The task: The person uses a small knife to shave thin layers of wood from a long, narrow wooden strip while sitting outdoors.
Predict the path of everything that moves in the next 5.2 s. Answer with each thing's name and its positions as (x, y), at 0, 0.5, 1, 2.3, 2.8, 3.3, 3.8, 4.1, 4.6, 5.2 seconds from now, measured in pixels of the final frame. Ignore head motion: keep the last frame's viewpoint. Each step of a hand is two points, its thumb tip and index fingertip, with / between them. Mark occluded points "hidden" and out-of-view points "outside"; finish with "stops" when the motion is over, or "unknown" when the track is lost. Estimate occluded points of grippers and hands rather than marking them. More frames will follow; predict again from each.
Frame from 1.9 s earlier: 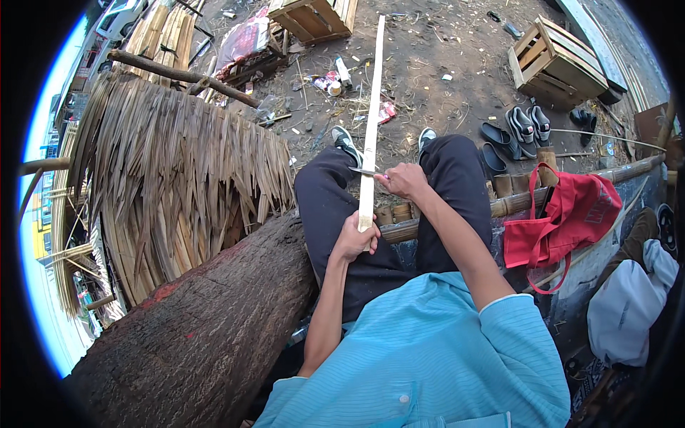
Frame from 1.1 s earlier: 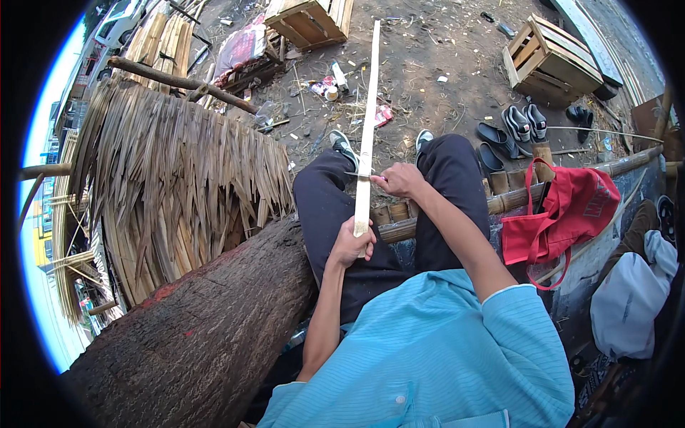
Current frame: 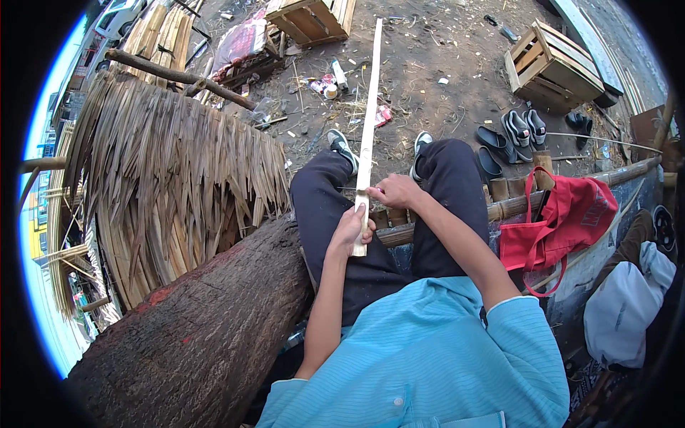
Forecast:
long pale wooden strip: (368, 134) (377, 147) (397, 148) (382, 146) (382, 145) (385, 148) (375, 168) (377, 159) (380, 154) (358, 115)
small knife with pink handle: (364, 192) (402, 168) (415, 153) (383, 176) (388, 157) (396, 145) (408, 129) (413, 119) (385, 165) (386, 173)
left hand: (363, 199)/(372, 210) (367, 229)/(370, 236) (384, 221)/(384, 225) (383, 221)/(379, 222) (379, 232)/(374, 233) (381, 247)/(375, 246) (358, 289)/(356, 286) (366, 269)/(362, 268) (370, 263)/(364, 265) (367, 226)/(358, 226)
right hand: (368, 187)/(385, 195) (389, 168)/(405, 172) (413, 148)/(424, 160) (381, 174)/(399, 180) (391, 157)/(408, 162) (396, 145)/(411, 153) (410, 124)/(422, 137) (413, 116)/(417, 131) (387, 166)/(400, 175) (387, 170)/(395, 180)

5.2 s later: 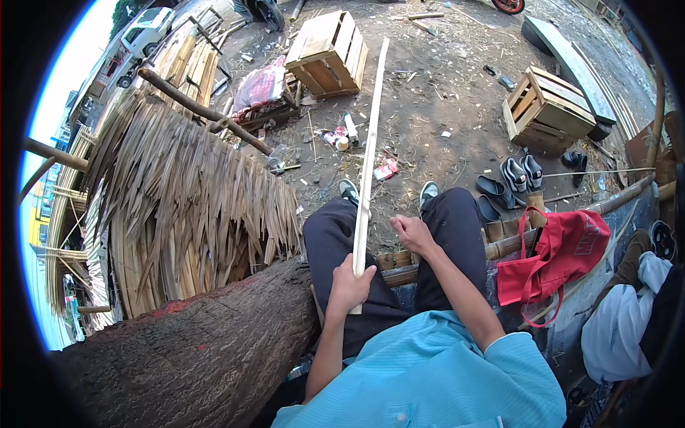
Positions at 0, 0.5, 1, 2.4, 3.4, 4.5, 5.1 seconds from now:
long pale wooden strip: (368, 166) (389, 176) (386, 179) (390, 175) (388, 180) (386, 181) (383, 184)
small knife with pink handle: (392, 219) (372, 248) (378, 234) (389, 213) (380, 220) (390, 227) (394, 233)
left hand: (374, 265)/(366, 265) (386, 255)/(384, 255) (387, 259)/(386, 253) (388, 253)/(385, 252) (391, 251)/(386, 253) (392, 252)/(390, 249) (395, 253)/(392, 249)
right hand: (392, 216)/(400, 225) (378, 245)/(390, 252) (381, 233)/(397, 238) (392, 211)/(406, 223) (383, 220)/(394, 228) (390, 225)/(401, 225) (396, 229)/(406, 229)

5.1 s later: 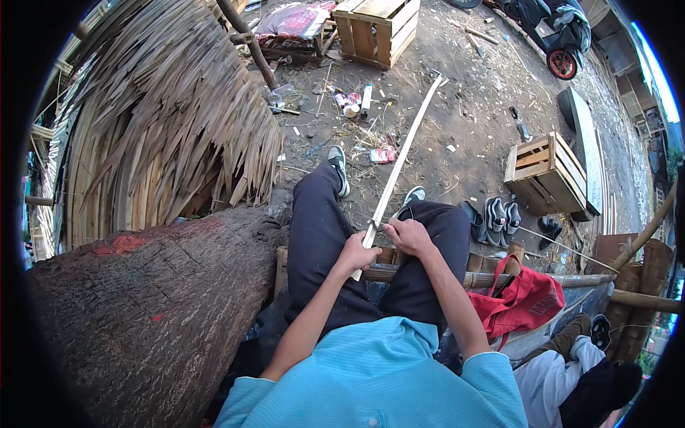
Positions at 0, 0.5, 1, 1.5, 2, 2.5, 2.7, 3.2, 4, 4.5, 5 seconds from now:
long pale wooden strip: (395, 173) (392, 172) (395, 170) (395, 171) (394, 174) (394, 174) (397, 175) (397, 166) (400, 170) (412, 150) (414, 142)
small knife with pink handle: (382, 225) (385, 227) (371, 234) (363, 236) (379, 221) (377, 222) (393, 199) (374, 213) (371, 228) (395, 205) (397, 197)
left hand: (379, 246)/(376, 240) (362, 222)/(374, 235) (363, 222)/(371, 234) (359, 229)/(367, 241) (359, 228)/(364, 241) (362, 228)/(366, 243) (363, 230)/(367, 243) (360, 227)/(367, 239) (375, 241)/(370, 242) (367, 241)/(367, 236) (365, 242)/(365, 233)
right hand: (387, 222)/(395, 225) (386, 226)/(393, 230) (375, 233)/(379, 239) (367, 236)/(378, 240) (379, 222)/(388, 229) (380, 216)/(390, 226) (396, 198)/(405, 211) (380, 212)/(386, 221) (373, 226)/(381, 232) (393, 203)/(399, 214) (400, 196)/(402, 210)

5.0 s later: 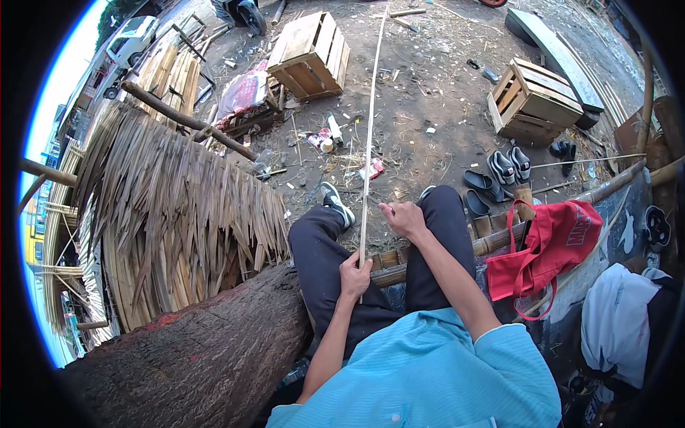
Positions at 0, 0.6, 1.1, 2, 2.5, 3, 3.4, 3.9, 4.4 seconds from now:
long pale wooden strip: (369, 150) (370, 160) (371, 186) (370, 179) (373, 174) (326, 150) (280, 138) (314, 167) (396, 154)
small knife with pink handle: (381, 204) (374, 222) (371, 220) (372, 215) (374, 216) (384, 203) (386, 203) (346, 230) (380, 232)
left hand: (369, 257)/(367, 248) (375, 249)/(373, 242) (375, 242)/(375, 244) (353, 217)/(369, 220) (375, 230)/(375, 241) (364, 234)/(357, 230) (319, 178)/(324, 197) (328, 235)/(334, 245) (357, 261)/(357, 264)
right hand: (381, 203)/(393, 213) (374, 218)/(386, 223) (370, 218)/(382, 223) (372, 214)/(384, 222) (371, 214)/(385, 221) (382, 197)/(389, 210) (384, 197)/(390, 210) (349, 232)/(367, 233) (371, 242)/(392, 240)

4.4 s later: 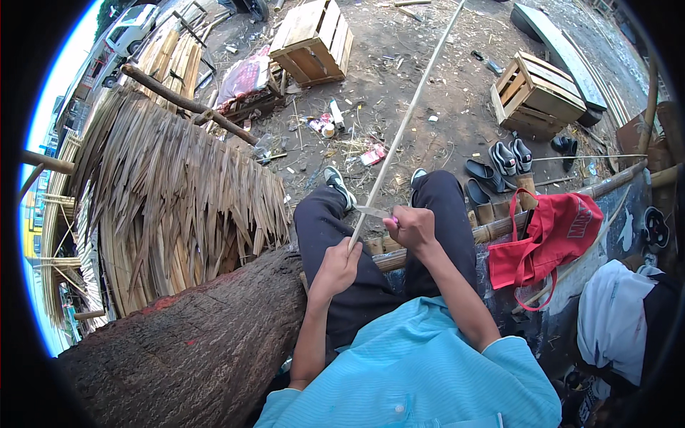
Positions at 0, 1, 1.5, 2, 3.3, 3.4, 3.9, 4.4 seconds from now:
long pale wooden strip: (399, 137) (409, 163) (397, 163) (401, 167) (413, 164) (406, 165) (415, 166) (400, 163)
small knife with pink handle: (382, 215) (424, 184) (405, 205) (433, 151) (422, 174) (391, 215) (429, 173) (399, 180)
left hand: (359, 244)/(358, 247) (371, 276)/(364, 282) (362, 280)/(354, 284) (357, 290)/(350, 297) (360, 297)/(353, 302) stops
right hand: (373, 225)/(394, 223) (409, 188)/(425, 198) (404, 204)/(421, 211) (423, 155)/(437, 166) (408, 188)/(426, 197) (401, 205)/(421, 209) (413, 181)/(431, 190) (403, 180)/(423, 186)

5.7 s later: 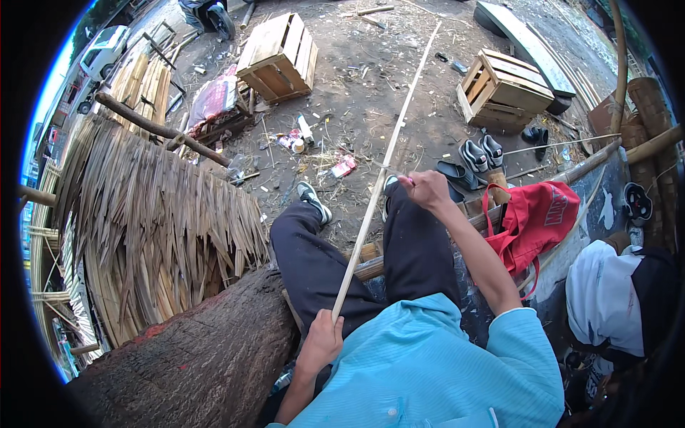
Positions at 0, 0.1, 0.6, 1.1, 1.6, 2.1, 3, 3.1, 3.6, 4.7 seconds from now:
long pale wooden strip: (378, 190) (374, 196) (385, 199) (400, 197) (434, 217) (431, 219) (425, 223) (424, 223) (423, 223) (407, 218)
small knife with pink handle: (398, 175) (383, 203) (387, 217) (394, 222) (422, 239) (403, 268) (397, 271) (391, 281) (412, 273) (416, 279)
left hand: (340, 314)/(333, 317) (341, 317)/(334, 320) (345, 317)/(338, 324) (351, 317)/(344, 323) (371, 325)/(363, 332) (368, 323)/(362, 332) (369, 318)/(360, 334) (368, 318)/(360, 333) (368, 317)/(360, 332) (364, 326)/(357, 343)
right hand: (393, 183)/(412, 189) (386, 204)/(406, 205) (390, 215)/(407, 220) (395, 224)/(413, 227) (421, 241)/(438, 248) (411, 261)/(428, 264) (401, 270)/(422, 273) (396, 280)/(418, 283) (415, 279)/(433, 280) (418, 281)/(437, 283)

